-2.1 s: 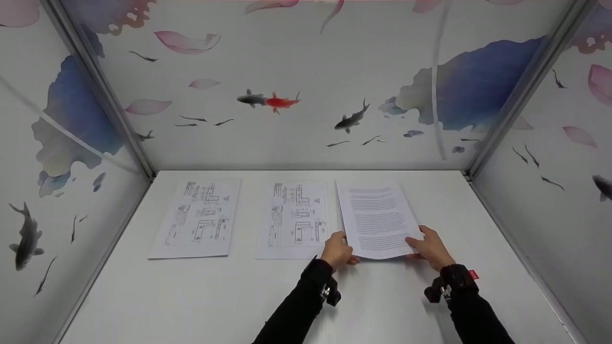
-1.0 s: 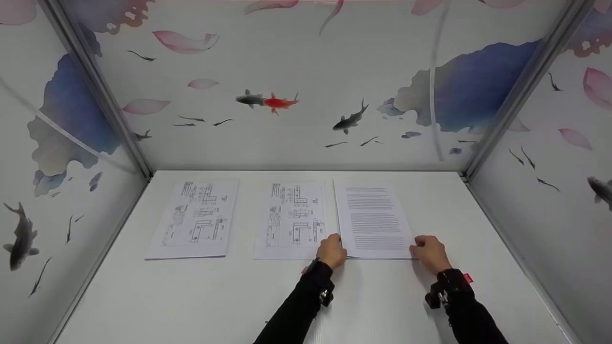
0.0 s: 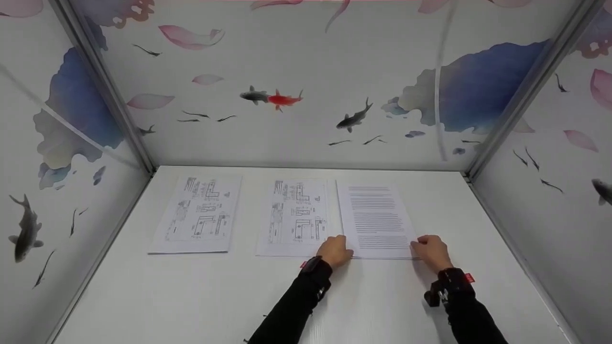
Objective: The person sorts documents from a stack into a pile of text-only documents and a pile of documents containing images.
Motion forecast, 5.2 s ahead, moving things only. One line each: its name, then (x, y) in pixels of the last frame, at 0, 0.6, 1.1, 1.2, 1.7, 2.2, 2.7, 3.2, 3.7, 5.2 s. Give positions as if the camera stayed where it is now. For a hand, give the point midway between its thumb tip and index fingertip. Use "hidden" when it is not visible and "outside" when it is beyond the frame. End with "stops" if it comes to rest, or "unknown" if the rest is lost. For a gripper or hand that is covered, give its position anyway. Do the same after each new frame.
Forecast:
technical drawing sheet: (198, 213) (198, 213) (198, 213) (198, 213) (198, 213) (198, 213) (198, 212) (197, 211) (196, 210) (234, 189)
left hand: (351, 251) (334, 235) (277, 218) (262, 221) (229, 235) (227, 237) (230, 238) (219, 225) (216, 221) (249, 215)
right hand: (419, 243) (406, 231) (362, 233) (361, 233) (349, 235) (344, 237) (342, 238) (340, 240) (329, 246) (308, 243)

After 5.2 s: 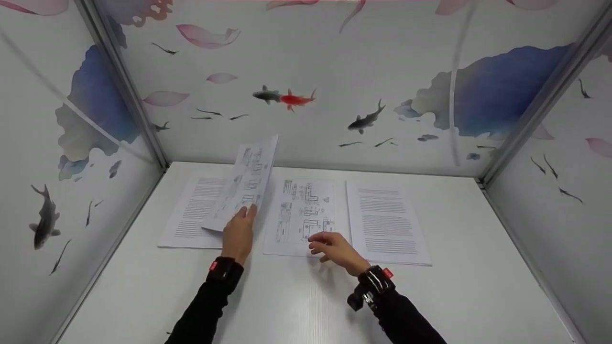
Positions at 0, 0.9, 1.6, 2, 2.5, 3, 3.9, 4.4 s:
technical drawing sheet: (244, 187) (330, 185) (337, 190) (329, 201) (318, 203) (307, 209) (304, 216) (304, 216)
left hand: (258, 213) (329, 230) (324, 237) (294, 217) (292, 217) (282, 220) (277, 230) (272, 236)
right hand: (315, 243) (334, 208) (346, 213) (346, 214) (339, 219) (338, 237) (341, 242) (343, 245)

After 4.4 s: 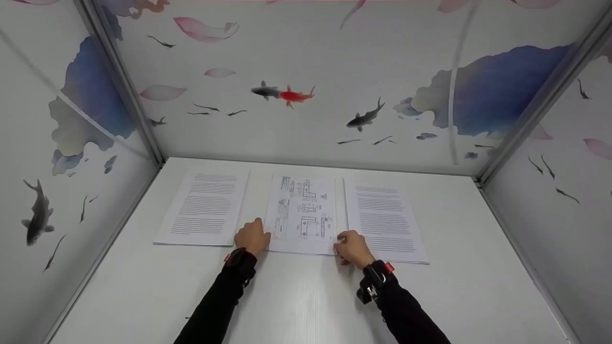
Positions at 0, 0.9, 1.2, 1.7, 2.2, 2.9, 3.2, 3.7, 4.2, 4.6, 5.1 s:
text-only printed sheet: (204, 205) (204, 205) (204, 205) (204, 205) (204, 205) (204, 205) (203, 205) (202, 204) (219, 201) (244, 195) (296, 189)
left hand: (270, 233) (268, 235) (257, 229) (232, 226) (234, 229) (235, 229) (227, 220) (223, 211) (233, 218) (250, 215) (291, 217)
right hand: (341, 242) (339, 244) (340, 242) (328, 243) (323, 246) (322, 247) (324, 248) (324, 246) (319, 247) (315, 243) (317, 219)

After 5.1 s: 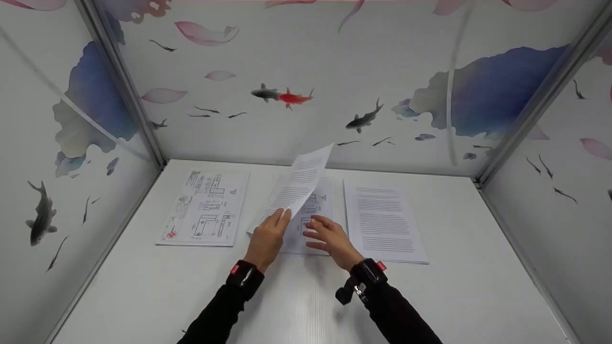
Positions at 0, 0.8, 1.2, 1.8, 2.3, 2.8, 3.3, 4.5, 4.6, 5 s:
text-only printed sheet: (295, 189) (335, 186) (346, 186) (353, 203) (362, 219) (375, 218) (379, 219) stops
left hand: (291, 218) (336, 235) (325, 239) (317, 228) (333, 240) (347, 239) (352, 237) (353, 254) (353, 255) (345, 239)
right hand: (316, 219) (346, 205) (362, 205) (376, 213) (392, 226) (410, 236) (419, 240) (422, 242) (422, 242) (411, 236)

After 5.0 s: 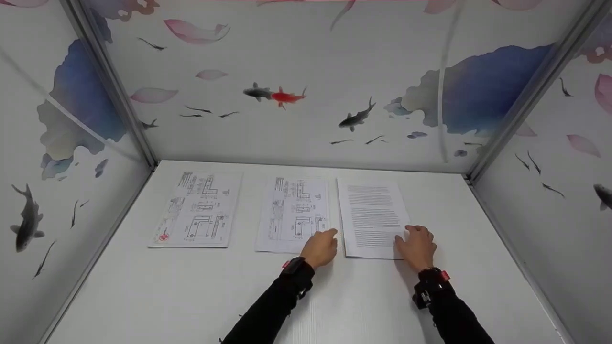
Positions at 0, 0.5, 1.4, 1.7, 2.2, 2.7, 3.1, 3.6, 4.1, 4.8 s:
left hand: (340, 237) (307, 227) (227, 227) (227, 226) (228, 230) (219, 229) (225, 234) (223, 230) (235, 231) (226, 221)
right hand: (405, 233) (377, 230) (348, 236) (347, 238) (343, 240) (343, 241) (341, 241) (338, 242) (330, 246) (327, 248)

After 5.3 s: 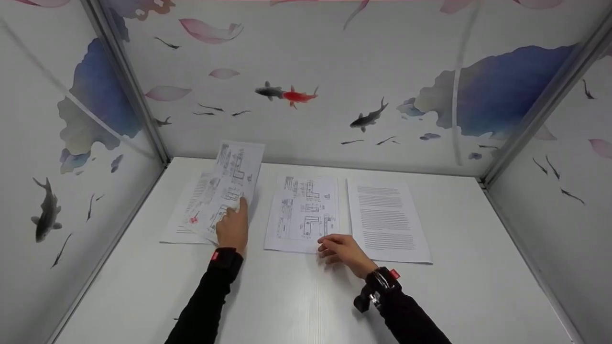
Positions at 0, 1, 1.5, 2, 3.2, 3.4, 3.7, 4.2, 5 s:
technical drawing sheet with red stamp: (227, 191) (324, 185) (333, 186) (331, 198) (304, 208) (304, 209) stops
left hand: (248, 209) (327, 224) (315, 213) (292, 207) (275, 217) (275, 219) (274, 228) (273, 230) (270, 232)
right hand: (324, 243) (332, 208) (350, 205) (356, 207) (337, 239) (338, 239) (340, 241) (339, 249) (339, 248)

